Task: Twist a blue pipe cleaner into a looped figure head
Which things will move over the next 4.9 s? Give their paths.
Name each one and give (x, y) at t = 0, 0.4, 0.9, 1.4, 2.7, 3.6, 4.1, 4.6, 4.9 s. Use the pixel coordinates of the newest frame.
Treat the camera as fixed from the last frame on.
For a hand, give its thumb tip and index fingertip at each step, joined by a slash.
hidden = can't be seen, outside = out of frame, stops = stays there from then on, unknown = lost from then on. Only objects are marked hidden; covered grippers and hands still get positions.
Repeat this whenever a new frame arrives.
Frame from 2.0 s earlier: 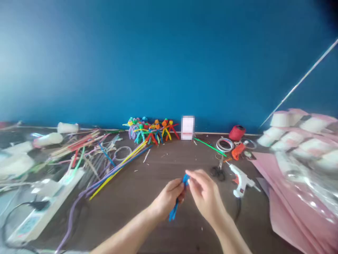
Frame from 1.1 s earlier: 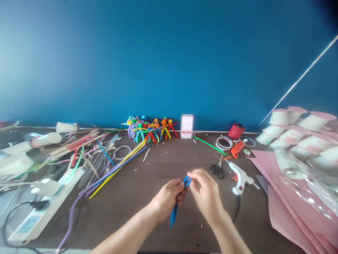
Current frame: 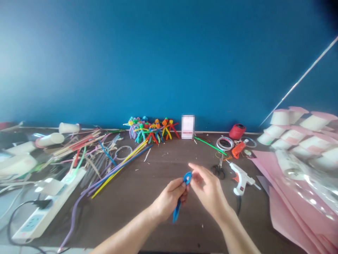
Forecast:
blue pipe cleaner bundle: (181, 197) (181, 197) (183, 198) (184, 193) (184, 177) (178, 201) (191, 184) (183, 190) (182, 193)
left hand: (187, 183)/(188, 191) (188, 184)/(188, 192) (190, 184)/(188, 193) (189, 185)/(190, 193) (186, 182)/(189, 187) (189, 188)/(187, 193) (188, 189)/(188, 193) (190, 178)/(190, 182) (190, 180)/(189, 186)
right hand: (193, 177)/(188, 167) (193, 181)/(186, 170) (195, 181)/(187, 176) (193, 181)/(188, 176) (188, 181)/(189, 177) (189, 186)/(185, 182) (191, 187)/(186, 180) (198, 177)/(193, 165) (195, 178)/(188, 169)

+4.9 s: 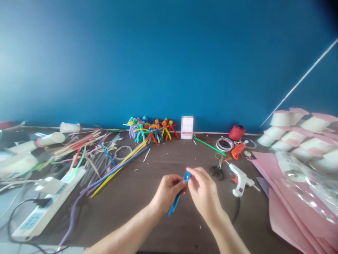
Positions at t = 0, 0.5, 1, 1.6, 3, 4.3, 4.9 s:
blue pipe cleaner bundle: (180, 193) (178, 195) (182, 197) (178, 192) (156, 183) stops
left hand: (189, 180)/(188, 186) (187, 180)/(186, 188) (188, 183)/(187, 191) (184, 178)/(182, 182) (160, 171)/(159, 173) stops
right hand: (193, 178)/(186, 169) (192, 178)/(184, 172) (192, 178)/(185, 173) (189, 181)/(187, 176) (218, 151)/(219, 149) (219, 147)/(219, 145) (213, 147)/(214, 150)

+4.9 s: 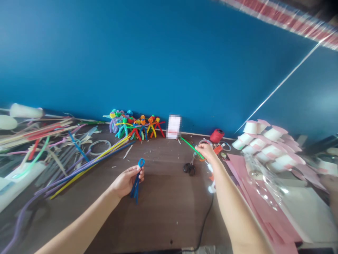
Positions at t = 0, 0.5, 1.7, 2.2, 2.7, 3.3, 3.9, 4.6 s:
blue pipe cleaner bundle: (137, 180) (138, 180) (136, 174) (146, 174) (157, 174) (157, 178) (159, 175) (159, 174)
small thin wire tie: hidden (198, 146) (165, 172) hidden hidden hidden hidden hidden
right hand: (196, 148)/(197, 150) (197, 145)/(197, 148) (165, 171)/(163, 171) unknown

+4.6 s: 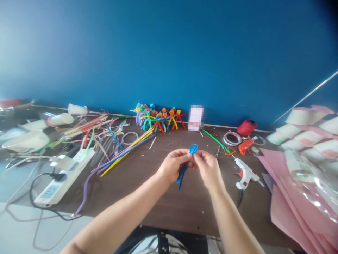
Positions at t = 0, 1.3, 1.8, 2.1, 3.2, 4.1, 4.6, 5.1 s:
blue pipe cleaner bundle: (185, 166) (187, 169) (187, 171) (187, 175) (187, 178) (202, 163) (202, 161) (187, 179)
right hand: (193, 153)/(192, 158) (196, 158)/(194, 161) (197, 158)/(195, 159) (199, 161)/(197, 161) (201, 167)/(201, 166) (200, 167)/(205, 169) (199, 164)/(203, 167) (199, 169)/(202, 170)

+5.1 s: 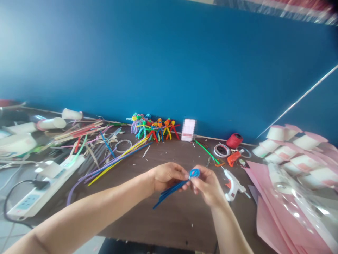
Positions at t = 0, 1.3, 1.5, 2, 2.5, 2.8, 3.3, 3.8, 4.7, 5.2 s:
blue pipe cleaner bundle: (177, 187) (172, 185) (188, 173) (188, 169) (188, 169) (188, 170) (176, 178) (175, 184) (179, 187) (180, 185)
left hand: (192, 177)/(190, 181) (187, 182)/(187, 182) (184, 179)/(185, 181) (183, 173)/(185, 174) (185, 175)/(184, 177) (182, 175)/(183, 177) (187, 170)/(185, 174) (191, 174)/(187, 177) (192, 172)/(188, 176) (191, 171)/(189, 174)
right hand: (189, 177)/(191, 179) (189, 180)/(191, 181) (188, 178)/(190, 179) (187, 172)/(187, 173) (187, 173)/(186, 174) (187, 174)/(187, 175) (190, 171)/(189, 165) (191, 167)/(190, 166) (194, 168)/(189, 161) (195, 168)/(191, 160)

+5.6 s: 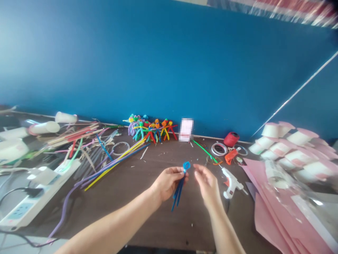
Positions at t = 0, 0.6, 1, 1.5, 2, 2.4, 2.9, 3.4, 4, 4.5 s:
blue pipe cleaner bundle: (180, 185) (176, 184) (173, 178) (174, 177) (174, 175) (177, 180) (181, 172) (174, 183) (173, 187) (173, 178)
white hot glue gun: (232, 183) (231, 180) (207, 171) (199, 170) (219, 176) (235, 182) stops
left hand: (187, 174)/(186, 172) (185, 173)/(183, 172) (179, 167)/(178, 165) (177, 166)/(177, 165) (175, 163)/(174, 163) (181, 168)/(179, 170) (183, 176)/(182, 176) (182, 178)/(179, 185) (182, 177)/(178, 184) (176, 166)/(176, 169)
right hand: (196, 171)/(194, 166) (227, 185)/(231, 192) (209, 184)/(214, 180) (204, 183)/(208, 179) unknown

